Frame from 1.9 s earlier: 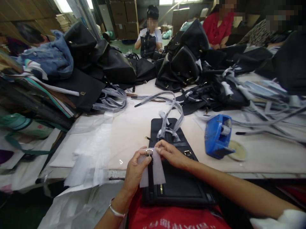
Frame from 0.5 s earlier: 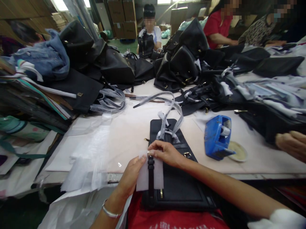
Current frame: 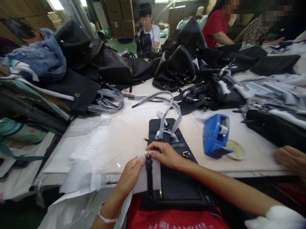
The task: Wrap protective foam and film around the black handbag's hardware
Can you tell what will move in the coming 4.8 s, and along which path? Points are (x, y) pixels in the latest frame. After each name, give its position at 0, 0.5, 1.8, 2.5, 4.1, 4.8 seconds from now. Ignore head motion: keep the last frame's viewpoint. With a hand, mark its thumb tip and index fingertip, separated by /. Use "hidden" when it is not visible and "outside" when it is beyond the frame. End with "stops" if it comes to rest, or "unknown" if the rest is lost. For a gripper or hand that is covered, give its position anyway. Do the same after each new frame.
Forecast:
black handbag with gold buckles: (174, 175) (173, 175) (176, 176) (178, 173) hidden (177, 163)
white foam sheet: (147, 173) (151, 172) (151, 168) (160, 158) hidden (161, 163)
left hand: (146, 158)/(150, 155) (148, 160)/(152, 154) (154, 159)/(154, 156) (159, 162)/(162, 160) unknown
right hand: (150, 153)/(147, 152) (159, 148)/(152, 148) (156, 153)/(156, 156) (161, 148)/(162, 155) (236, 151)/(232, 155) (229, 152)/(226, 156)

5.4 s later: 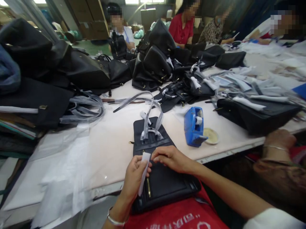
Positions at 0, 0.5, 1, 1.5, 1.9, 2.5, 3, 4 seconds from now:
white foam sheet: (144, 170) (144, 169) (143, 173) (136, 179) (135, 181) (141, 171) (140, 177) (138, 175)
piece of clear tape: (152, 159) (146, 156) (146, 152) hidden hidden hidden hidden hidden
left hand: (148, 160)/(147, 159) (148, 160)/(148, 160) (145, 161)/(146, 160) (139, 162)/(145, 159) (139, 164)/(144, 160) (145, 161)/(133, 149) (137, 174)/(147, 175) (142, 175)/(144, 169)
right hand: (158, 158)/(155, 161) (152, 157)/(148, 155) (148, 158)/(148, 149) (144, 159)/(139, 155) (147, 158)/(138, 156) (138, 158)/(135, 157) (143, 155)/(141, 155) (145, 190)/(138, 169)

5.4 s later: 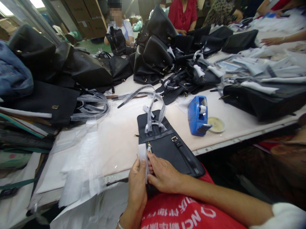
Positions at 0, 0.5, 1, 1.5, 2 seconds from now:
left hand: (146, 159)/(149, 155) (154, 161)/(147, 150) (153, 163)/(151, 152) (151, 165)/(152, 153) (152, 162)/(153, 153)
right hand: (149, 178)/(145, 151) (150, 162)/(153, 159) (148, 162)/(151, 162) (148, 162)/(151, 162) (148, 161)/(151, 159)

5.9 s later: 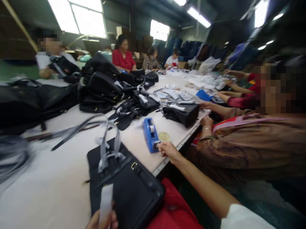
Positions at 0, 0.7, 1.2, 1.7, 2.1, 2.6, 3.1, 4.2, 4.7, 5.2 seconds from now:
black handbag with gold buckles: (124, 186) (121, 195) (122, 190) (125, 188) (122, 187) (125, 183) (123, 172) (121, 181) (126, 184) (126, 185)
white foam sheet: (106, 202) (95, 218) (99, 214) (94, 223) (91, 218) (101, 211) stops
piece of clear tape: (157, 142) (101, 203) (104, 194) hidden hidden hidden hidden hidden hidden hidden
left hand: (115, 205)/(115, 200) (105, 211)/(110, 208) (107, 211)/(113, 208) (101, 209)/(107, 215) (96, 207)/(107, 202) (96, 195)/(90, 186) (138, 170)/(131, 167) (133, 165)/(137, 163) (132, 165)/(137, 165) (135, 167)/(135, 162)
right hand: (159, 148)/(160, 148) (110, 209)/(102, 217) (111, 205)/(97, 188) (110, 205)/(99, 205) (127, 146)/(125, 142) (136, 178)/(135, 164) (136, 169)/(132, 164) (137, 147)/(135, 147) (143, 152)/(134, 142) (141, 141)/(137, 142)

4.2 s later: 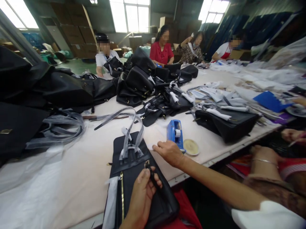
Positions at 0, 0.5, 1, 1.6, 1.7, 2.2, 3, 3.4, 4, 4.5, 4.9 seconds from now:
black handbag with gold buckles: (135, 181) (139, 186) (139, 188) (141, 187) (140, 186) (139, 189) (135, 189) (137, 188) (138, 184) stops
white foam sheet: hidden (158, 154) (163, 152) (162, 172) (160, 173) (156, 177) (152, 181) (155, 180) (160, 173) (159, 172) (154, 173)
left hand: (149, 170)/(154, 169) (148, 169)/(153, 170) (151, 173)/(152, 166) (156, 172)/(139, 156) (155, 171)/(142, 157) (154, 172)/(152, 162) (149, 174)/(147, 167) (151, 173)/(150, 165) (160, 170)/(152, 161) (156, 166)/(150, 159) (157, 166)/(150, 159)
right hand: (157, 150)/(155, 149) (162, 156)/(155, 143) (162, 146)/(158, 145) (154, 155)/(149, 157) (153, 156)/(149, 158) (155, 173)/(150, 152) (152, 162)/(149, 159) (156, 159)/(154, 159) (157, 157)/(157, 151) (164, 157)/(159, 152) (163, 163)/(158, 157)

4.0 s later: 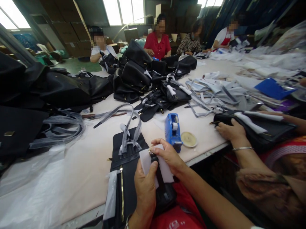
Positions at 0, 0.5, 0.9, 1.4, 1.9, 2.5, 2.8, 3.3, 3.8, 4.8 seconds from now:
black handbag with gold buckles: (134, 176) (135, 174) (135, 177) (134, 176) (134, 176) (136, 176) (138, 176) (140, 176) (140, 174) (137, 174)
white foam sheet: (156, 165) (155, 164) (150, 165) (155, 165) (157, 162) (158, 162) (162, 157) (168, 155) (164, 168) (163, 168)
left hand: (155, 162)/(148, 155) (151, 159)/(147, 152) (152, 159)/(147, 153) (153, 159)/(150, 152) (155, 159)/(156, 156) (158, 156)/(160, 158) (163, 158)/(161, 154) (169, 164)/(172, 160) (168, 160)/(165, 159) (165, 158)/(163, 158)
right hand: (152, 150)/(153, 144) (159, 150)/(155, 146) (159, 156)/(154, 150) (165, 151)/(157, 152) (158, 153)/(159, 155) (161, 153)/(162, 154) (164, 151)/(166, 154) (172, 151)/(171, 154) (181, 144)/(179, 146) (180, 148)/(182, 151)

